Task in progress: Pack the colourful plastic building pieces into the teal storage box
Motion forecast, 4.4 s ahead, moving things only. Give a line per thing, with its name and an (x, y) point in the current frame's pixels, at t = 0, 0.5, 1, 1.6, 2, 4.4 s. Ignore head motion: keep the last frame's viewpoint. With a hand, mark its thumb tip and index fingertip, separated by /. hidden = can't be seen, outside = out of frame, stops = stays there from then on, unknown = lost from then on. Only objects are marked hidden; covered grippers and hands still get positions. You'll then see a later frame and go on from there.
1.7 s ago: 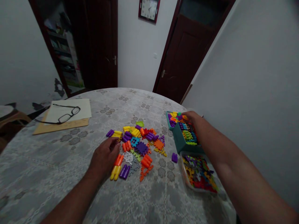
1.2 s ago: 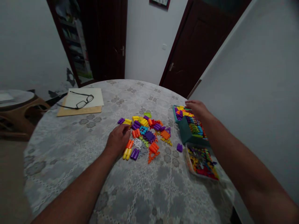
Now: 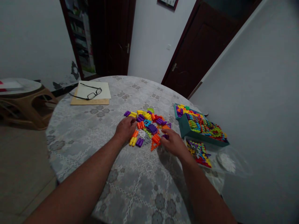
small purple block: (166, 136) (143, 141) hidden hidden hidden hidden
purple double-tube block: (140, 142) (140, 142) (139, 145) (130, 148) (136, 150) hidden
left hand: (135, 123)/(136, 122) (135, 124)/(137, 122) (135, 124)/(137, 122) (135, 123)/(136, 122) (135, 125)/(136, 123) (132, 120)/(132, 117)
right hand: (163, 139)/(161, 132) (140, 144)/(140, 141) (137, 148)/(138, 144) (129, 148)/(128, 146) (135, 150)/(132, 146) (197, 103)/(199, 104)

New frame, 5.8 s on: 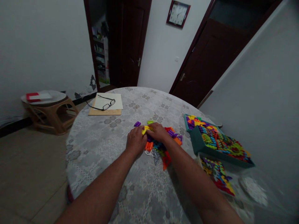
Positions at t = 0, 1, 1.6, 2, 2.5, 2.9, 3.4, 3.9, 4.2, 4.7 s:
lime green gear piece: hidden hidden (168, 137) (170, 136) (181, 131) (179, 152) (160, 169) stops
light blue gear piece: (157, 134) (157, 134) (157, 134) (155, 158) (160, 151) (159, 142) (153, 159) (155, 164) stops
dark purple gear piece: (166, 154) (166, 154) (166, 154) (166, 154) (166, 154) (166, 154) (166, 154) (167, 150) (167, 150) (155, 158)
left hand: (144, 135)/(144, 127) (146, 135)/(147, 133) (151, 139)/(151, 133) (155, 169)/(158, 140) (161, 160)/(161, 140) (159, 148)/(159, 138) (154, 164)/(156, 161) (154, 167)/(157, 163) (153, 167)/(156, 161) (152, 166)/(155, 159)

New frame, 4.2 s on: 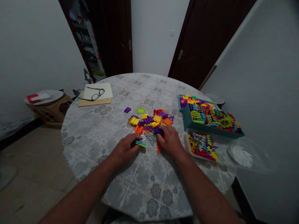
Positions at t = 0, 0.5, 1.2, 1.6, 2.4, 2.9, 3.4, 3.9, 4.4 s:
lime green gear piece: (142, 146) (142, 145) (140, 143) (142, 145) (140, 145) (140, 146) (170, 122) (223, 115) (213, 117)
light blue gear piece: (140, 143) (140, 142) (139, 141) (140, 143) (139, 143) (139, 143) (166, 117) (218, 113) hidden
dark purple gear piece: (158, 131) (145, 139) (141, 138) (142, 141) (141, 141) (139, 141) hidden hidden hidden
left hand: (139, 145)/(142, 140) (138, 144)/(142, 139) (138, 143)/(142, 135) (138, 144)/(143, 136) (137, 147)/(142, 135) (138, 145)/(141, 135) (139, 141)/(138, 134) (135, 139)/(136, 135) (133, 138)/(135, 133)
right hand: (159, 134)/(159, 129) (149, 139)/(146, 137) (145, 143)/(141, 139) (155, 136)/(151, 131) (146, 143)/(143, 141) (141, 150)/(138, 140) (172, 126)/(171, 116) (224, 116)/(228, 113) (172, 134)/(169, 127)

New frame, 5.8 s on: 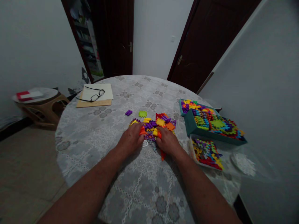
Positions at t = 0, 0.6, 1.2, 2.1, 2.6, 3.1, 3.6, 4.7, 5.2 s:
orange tube block: (143, 131) (153, 133) (156, 136) hidden hidden hidden hidden hidden hidden
purple double-tube block: (166, 120) (166, 120) (166, 120) (166, 120) (166, 120) (166, 120) (166, 119) (170, 125) hidden
left hand: (142, 135)/(145, 125) (153, 139)/(154, 127) (155, 141)/(159, 129) (139, 128)/(140, 123) (136, 125)/(138, 120) (136, 124)/(137, 118) (135, 124)/(136, 118) (138, 125)/(139, 119) (138, 123)/(138, 117)
right hand: (158, 138)/(156, 129) (158, 137)/(155, 130) (156, 133)/(157, 128) (197, 104)/(199, 103) unknown

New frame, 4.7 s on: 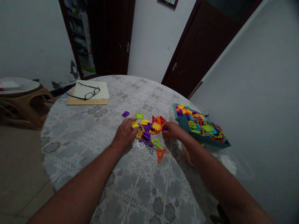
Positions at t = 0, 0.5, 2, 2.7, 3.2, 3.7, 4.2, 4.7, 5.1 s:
yellow double-tube block: (135, 125) (134, 123) (144, 127) (176, 108) hidden hidden hidden hidden hidden
purple tube block: (146, 135) (146, 133) (149, 138) (178, 117) hidden hidden hidden hidden hidden
purple double-tube block: (165, 128) hidden (149, 125) (178, 105) (197, 105) hidden hidden hidden hidden
left hand: (136, 127)/(138, 120) (136, 125)/(136, 119) (146, 132)/(148, 123) (138, 126)/(138, 117) (133, 123)/(133, 117) (130, 122)/(131, 117) (122, 121)/(123, 114) (127, 117)/(128, 112) (141, 125)/(147, 121)
right hand: (164, 132)/(163, 130) (145, 139)/(143, 133) (146, 127)/(144, 127) (171, 113)/(172, 109) (190, 104)/(193, 106) (194, 101)/(197, 101) (149, 155)/(144, 153) (138, 169)/(135, 169) (138, 168)/(136, 169)

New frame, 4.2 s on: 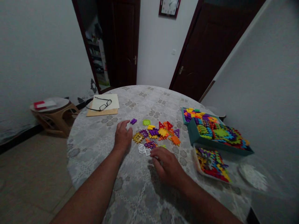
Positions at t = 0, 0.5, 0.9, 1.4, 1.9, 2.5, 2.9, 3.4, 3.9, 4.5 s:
purple double-tube block: (134, 121) (135, 121) hidden hidden hidden (140, 127) (138, 130) (139, 130) stops
yellow gear piece: (163, 132) (163, 132) (163, 132) (163, 132) (163, 132) (165, 132) (161, 132) (154, 152) stops
left hand: (130, 128)/(131, 121) (135, 123)/(136, 119) (148, 131)/(154, 127) (153, 137)/(156, 131) (154, 136)/(154, 133) (145, 132)/(145, 126) (142, 136)/(143, 129) (144, 133)/(144, 128) stops
right hand: (155, 161)/(149, 159) (145, 175)/(142, 175) (145, 174)/(143, 175) (154, 159)/(150, 156) (160, 151)/(158, 149) (167, 140)/(166, 131) (166, 135)/(164, 133) (167, 139)/(163, 134) (172, 133)/(171, 131) (159, 135)/(160, 134)

